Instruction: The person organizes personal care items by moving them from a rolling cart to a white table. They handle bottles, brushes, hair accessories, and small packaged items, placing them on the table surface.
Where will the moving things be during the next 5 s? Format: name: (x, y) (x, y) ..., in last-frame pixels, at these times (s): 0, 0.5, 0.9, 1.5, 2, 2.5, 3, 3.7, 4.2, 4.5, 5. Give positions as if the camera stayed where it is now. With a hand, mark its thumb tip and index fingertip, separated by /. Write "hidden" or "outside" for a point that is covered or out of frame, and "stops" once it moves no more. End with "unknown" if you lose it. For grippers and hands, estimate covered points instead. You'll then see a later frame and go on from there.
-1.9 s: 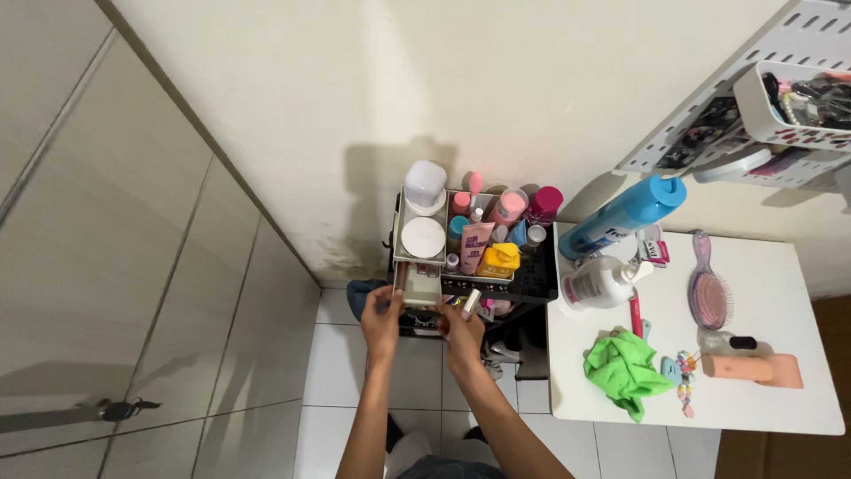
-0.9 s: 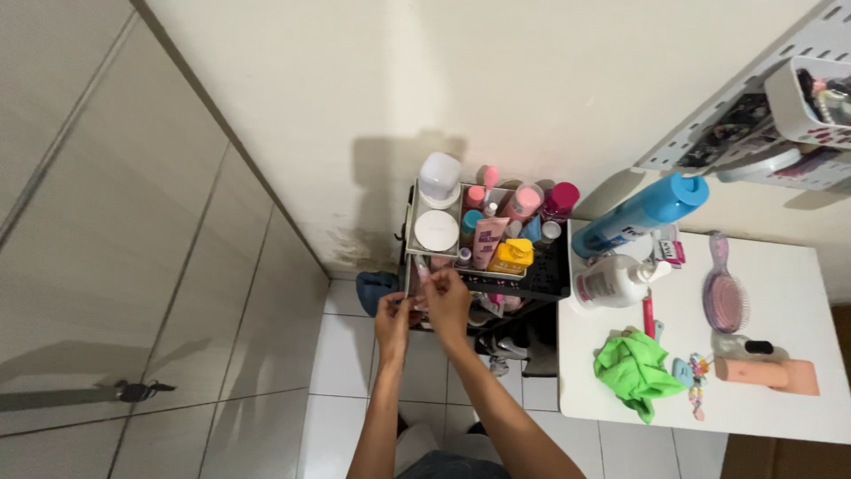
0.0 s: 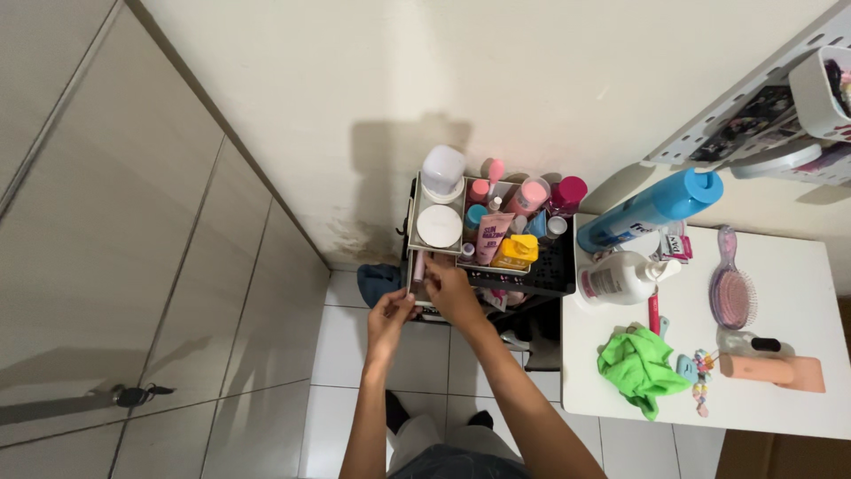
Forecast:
green cloth: (638, 367) (638, 367) (638, 367) (645, 358) (612, 333) (605, 349) stops
slim red cosmetic tube: (653, 313) (653, 313) (653, 313) (653, 313) (653, 313) (660, 309) (665, 311) (590, 323) (441, 293) (436, 275) (430, 272)
left hand: (409, 295)/(410, 290) (411, 293)/(406, 288) (455, 306)/(453, 302) (597, 352)/(601, 352) (600, 357)/(601, 357) (591, 352)/(592, 353) (618, 356)/(619, 359) (559, 326)/(559, 322) (441, 314)/(442, 325) (445, 301)/(445, 303) (428, 289)/(413, 302)
right hand: (427, 283)/(423, 254) (420, 281)/(427, 273) (498, 298)/(502, 291) (609, 372)/(646, 352) (598, 359)/(615, 340) (658, 334)/(665, 329) (663, 334)/(670, 335) (614, 333)/(619, 314) (444, 298)/(445, 279) (439, 289)/(438, 267) (431, 288)/(435, 265)

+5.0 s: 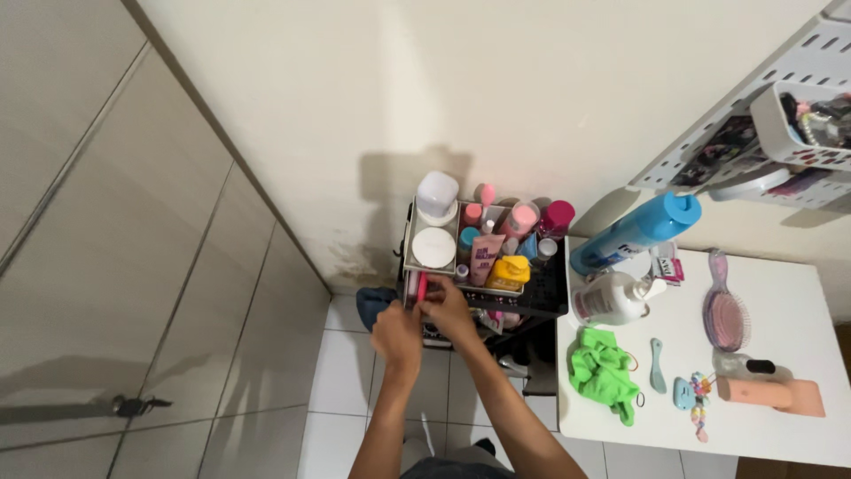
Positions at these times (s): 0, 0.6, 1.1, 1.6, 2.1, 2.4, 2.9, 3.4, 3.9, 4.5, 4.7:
small white organizer drawer: (428, 291) (425, 290) (424, 286) (422, 268) stops
clear perfume bottle with black cap: (742, 365) (742, 365) (742, 365) (742, 365) (742, 365) (742, 365) (742, 365) (742, 365) (742, 365) (742, 367) (712, 362)
left hand: (419, 304)/(404, 316) (426, 281)/(401, 289) (393, 304)/(402, 307) (398, 281)/(404, 272) (437, 306)/(446, 306) (501, 333)/(511, 337) (583, 344)/(589, 352) (620, 347)/(625, 353) (653, 351)/(658, 359) stops
right hand: (423, 304)/(427, 281) (437, 313)/(438, 300) (431, 306)/(446, 288) (438, 277)/(456, 265) (460, 308)/(461, 303) (533, 337)/(530, 335) (619, 352)/(612, 348) (662, 356)/(655, 351) (719, 366)/(778, 378) (724, 361)/(741, 364) (719, 363)/(706, 363)

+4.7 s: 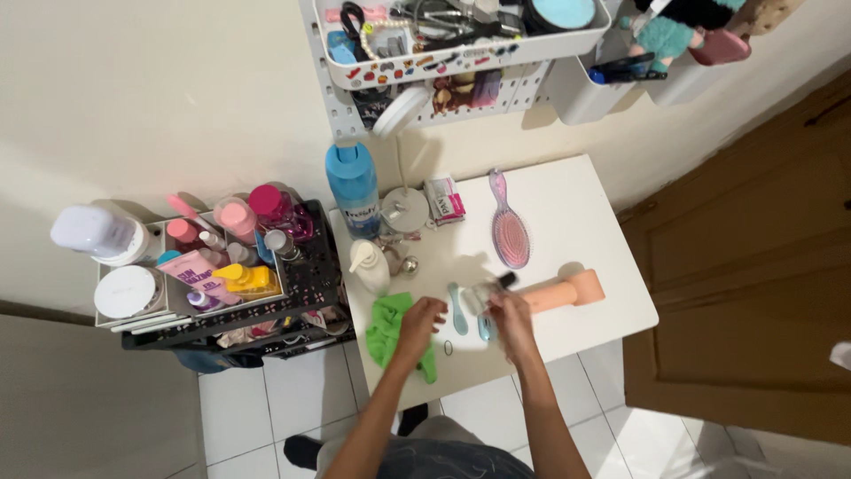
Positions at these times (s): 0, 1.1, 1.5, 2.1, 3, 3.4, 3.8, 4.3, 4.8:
green cloth: (392, 333) (386, 326) (263, 369) (187, 392) (233, 356) (266, 350) (285, 340) (338, 348) (356, 327)
clear perfume bottle with black cap: (489, 291) (317, 353) hidden hidden (188, 321) (226, 320) (254, 293) (262, 275) (260, 262)
left hand: (437, 303)/(446, 306) (295, 347)/(297, 324) (316, 361)/(327, 339) (196, 361)/(196, 345) (195, 310)/(215, 289) (231, 312)/(241, 296) (282, 287)/(273, 271) (280, 294)/(284, 267) (285, 280)/(284, 258)
right hand: (493, 290)/(487, 293) (384, 340)/(376, 320) (251, 383)/(250, 350) (189, 380)/(204, 344) (245, 336)/(255, 317) (301, 311)/(284, 303) (324, 308)/(318, 304) (351, 335)/(370, 315) (360, 328)/(387, 308)

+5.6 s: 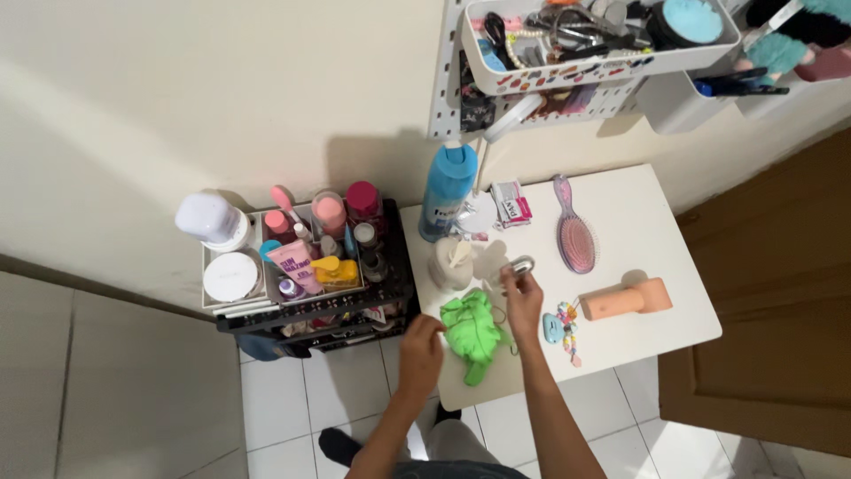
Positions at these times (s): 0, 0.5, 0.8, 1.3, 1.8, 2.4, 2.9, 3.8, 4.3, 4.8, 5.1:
green cloth: (472, 333) (472, 333) (471, 319) (458, 339) (476, 329) (472, 324) (478, 313) stops
small glass bottle with silver cap: (516, 270) (474, 317) (438, 320) (446, 317) (454, 313) (407, 289) (414, 303) (387, 247) (389, 231) stops
left hand: (435, 334)/(441, 328) (465, 304)/(479, 306) (423, 304)/(446, 319) (445, 333)/(457, 330) (452, 317)/(458, 310) (405, 285)/(407, 279) (415, 315)/(406, 291) (340, 307)/(342, 300) (339, 309)/(344, 303) (361, 301)/(364, 299) (370, 307)/(376, 301)
right hand: (504, 274)/(504, 271) (491, 308)/(483, 325) (464, 352)/(458, 316) (442, 340)/(451, 324) (477, 319)/(465, 313) (465, 316)/(471, 310) (412, 318)/(419, 292) (387, 252)/(388, 228) (386, 239)/(394, 213) (388, 265)/(392, 245) (392, 267)/(390, 239)

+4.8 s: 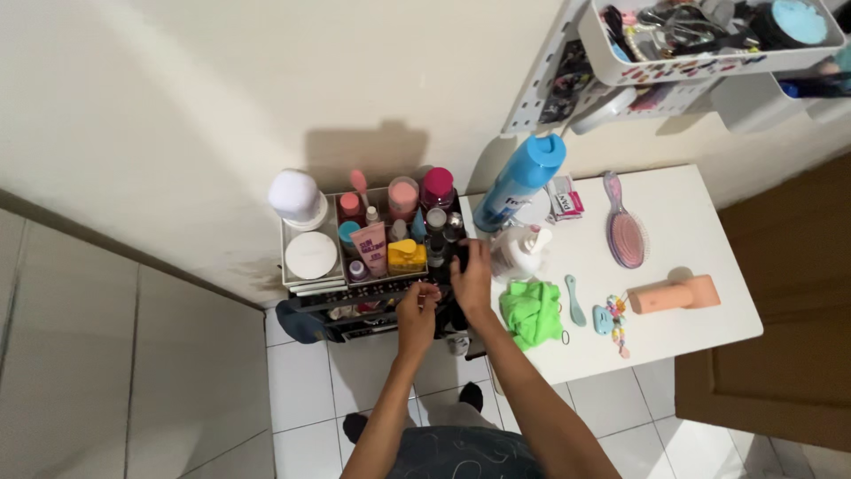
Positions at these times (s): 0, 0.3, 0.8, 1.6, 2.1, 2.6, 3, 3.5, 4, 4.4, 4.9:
clear plastic packet: (557, 259) (557, 259) (557, 259) (540, 259) (555, 260) (551, 308) (491, 271) (469, 226) (467, 226) hidden hidden
left hand: (431, 294)/(434, 292) (438, 300)/(444, 294) (470, 300)/(470, 299) (524, 298)/(528, 299) (520, 301)/(524, 301) (526, 308)/(529, 307) (428, 311)/(440, 311) (399, 330)/(410, 325) (412, 314)/(424, 314) (454, 305)/(462, 307) (502, 310)/(510, 312)
right hand: (457, 260)/(462, 241) (458, 263)/(459, 235) (484, 296)/(479, 286) (547, 262)/(554, 268) (562, 273)/(559, 274) (564, 335)/(560, 336) (485, 296)/(489, 304) (465, 250)/(470, 252) (456, 247)/(469, 255) (494, 294)/(505, 307) (543, 275)/(539, 264)

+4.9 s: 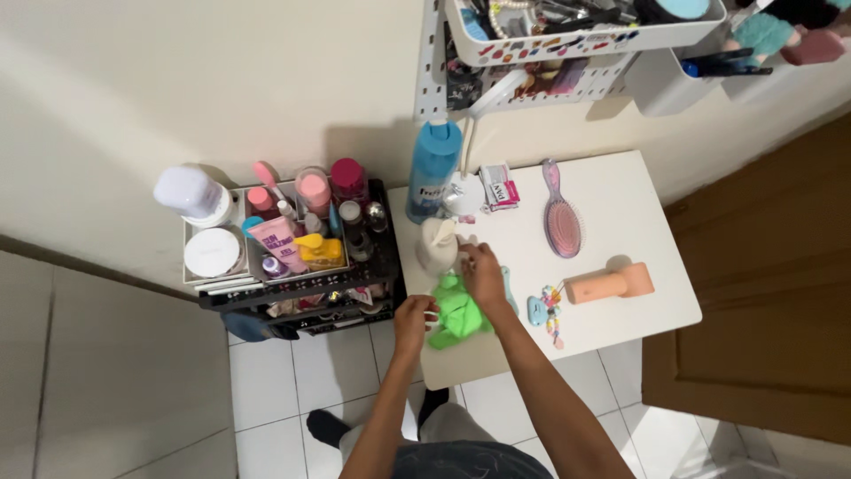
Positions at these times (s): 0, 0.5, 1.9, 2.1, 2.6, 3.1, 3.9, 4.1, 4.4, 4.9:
green cloth: (456, 311) (456, 311) (456, 311) (456, 311) (456, 311) (456, 311) (489, 282) (465, 257) (475, 249) (467, 276)
beige ring hair tie: (467, 243) (476, 242) outside stops
white pump lotion bottle: (437, 246) (437, 246) (437, 246) (437, 246) (435, 251) (442, 267) (403, 302) (433, 300) (458, 332) (439, 285)
left hand: (424, 300)/(434, 302) (451, 294)/(461, 297) (480, 64)/(466, 7) (432, 155)/(420, 126) (410, 255)/(415, 247) (424, 291)/(408, 262) (410, 335)/(406, 294) (443, 352)/(426, 292) (447, 389)/(458, 328) (455, 336)/(436, 289)
right hand: (466, 264)/(461, 252) (478, 256)/(479, 251) (593, 47)/(594, 16) (547, 164)/(536, 154) (423, 272)/(448, 227) (456, 271)/(455, 257) (480, 283)/(495, 261) (445, 275)/(457, 249) (461, 248)/(455, 232) (446, 312)/(468, 265)

